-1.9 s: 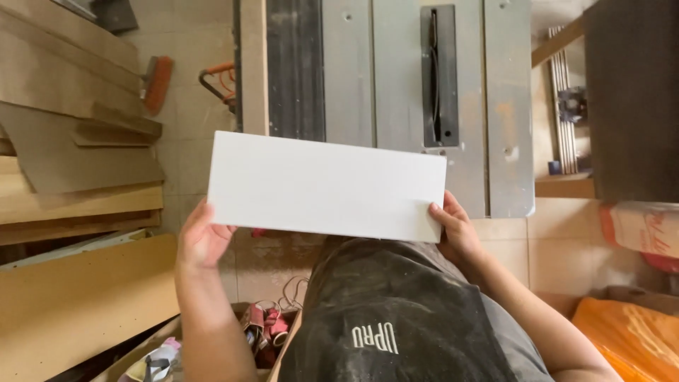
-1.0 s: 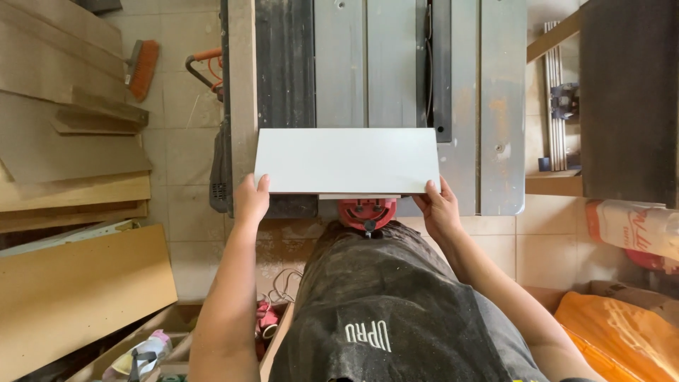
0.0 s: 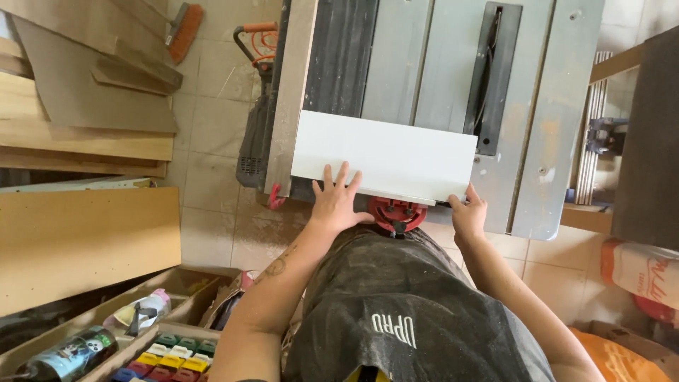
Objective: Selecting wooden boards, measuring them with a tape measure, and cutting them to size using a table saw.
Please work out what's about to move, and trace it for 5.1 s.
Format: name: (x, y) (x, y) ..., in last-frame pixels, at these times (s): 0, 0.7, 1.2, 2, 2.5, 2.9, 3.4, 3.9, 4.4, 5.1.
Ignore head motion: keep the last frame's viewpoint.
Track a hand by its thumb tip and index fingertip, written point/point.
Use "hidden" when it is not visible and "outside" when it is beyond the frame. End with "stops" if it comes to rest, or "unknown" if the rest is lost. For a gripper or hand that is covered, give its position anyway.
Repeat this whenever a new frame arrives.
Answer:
left hand: (372, 222)/(358, 175) (388, 232)/(397, 180) (371, 204)/(391, 174) (395, 200)/(402, 173) stops
right hand: (447, 200)/(468, 183) (414, 220)/(454, 190) (412, 219)/(412, 190) (400, 219)/(397, 212) (415, 233)/(399, 234) (393, 237)/(388, 237) (387, 241)/(392, 240) (387, 230)/(391, 219) (389, 237)/(385, 226) (387, 238)/(386, 234)

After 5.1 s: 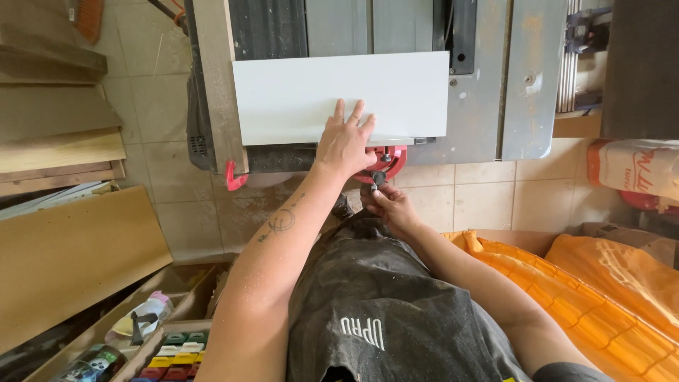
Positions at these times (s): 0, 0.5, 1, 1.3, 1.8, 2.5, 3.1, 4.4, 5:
left hand: (370, 154)/(373, 119) (370, 154)/(374, 119) (369, 153)/(374, 119) (369, 153)/(374, 119) (370, 153)/(371, 120) (377, 190)/(372, 176) (374, 185)/(378, 181) (387, 179)/(373, 173) (388, 174)/(370, 150)

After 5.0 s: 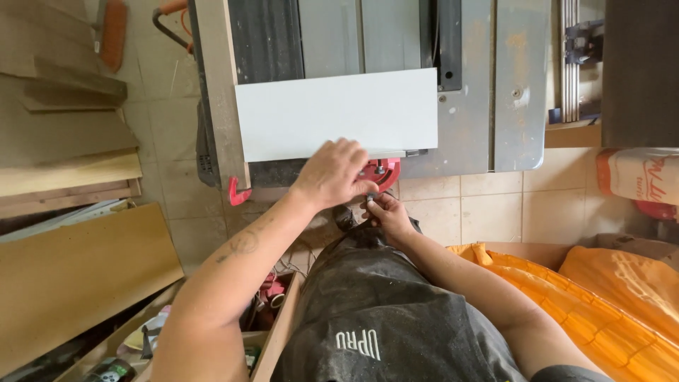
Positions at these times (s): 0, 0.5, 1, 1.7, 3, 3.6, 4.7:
white rectangular board: (338, 115) (338, 115) (338, 116) (345, 116) (343, 103) (335, 104) (334, 73)
red miter gauge: (376, 171) (372, 173) (372, 173) (374, 175) (376, 162) (371, 163) (367, 131)
left hand: (380, 187)/(363, 165) (350, 168)/(354, 150) (352, 174)/(358, 149) (346, 169)/(363, 141) (342, 158)/(360, 131) (341, 159)/(359, 128) (335, 126)/(356, 98)
right hand: (368, 202)/(368, 200) (396, 187)/(411, 168) (391, 191)/(413, 162) (361, 207)/(380, 170) (367, 198)/(378, 157) (362, 200)/(375, 156) (363, 168)/(372, 124)

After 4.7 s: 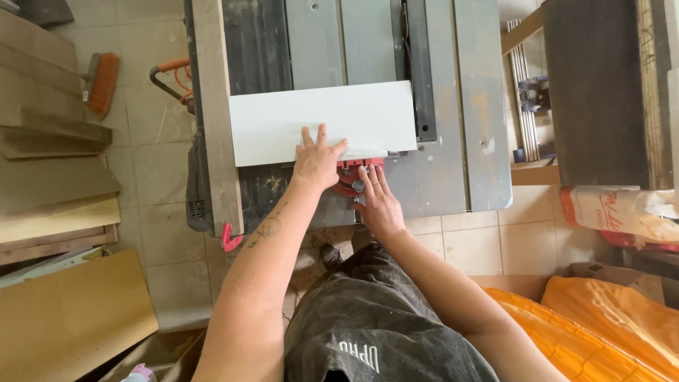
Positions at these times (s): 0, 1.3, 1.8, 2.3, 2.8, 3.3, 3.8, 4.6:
white rectangular board: (324, 123) (319, 66) (315, 35) outside outside outside outside outside
red miter gauge: (356, 174) (352, 121) (350, 88) (346, 53) (343, 31) stops
left hand: (327, 170)/(345, 145) (320, 113)/(339, 89) (318, 84)/(337, 60) (313, 41)/(334, 23) (312, 27)/outside (312, 22)/outside (214, 128)/(205, 111) (462, 239)/(456, 231)
right hand: (353, 208)/(361, 168) (348, 157)/(357, 111) (341, 138)/(356, 93) outside outside outside outside outside

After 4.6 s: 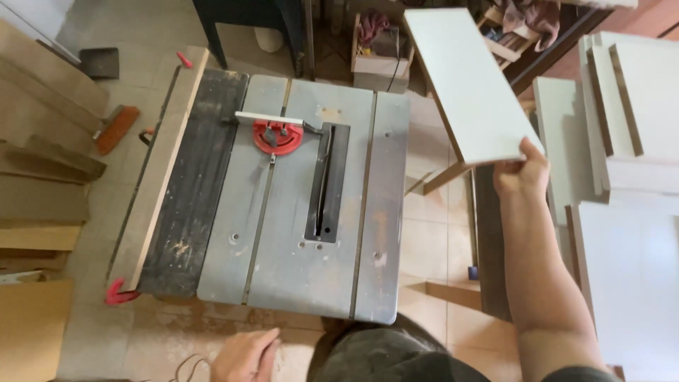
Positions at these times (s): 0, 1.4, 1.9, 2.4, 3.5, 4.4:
white rectangular board: (470, 85) outside outside outside hidden hidden
red miter gauge: (277, 136) (277, 136) (277, 136) (272, 137) (269, 189) (260, 275)
left hand: (274, 341)/(277, 333) (268, 168)/(247, 160) unknown
right hand: (521, 135)/(519, 130) outside/(466, 3) outside outside (452, 277)/(456, 282) (263, 325)/(278, 285)

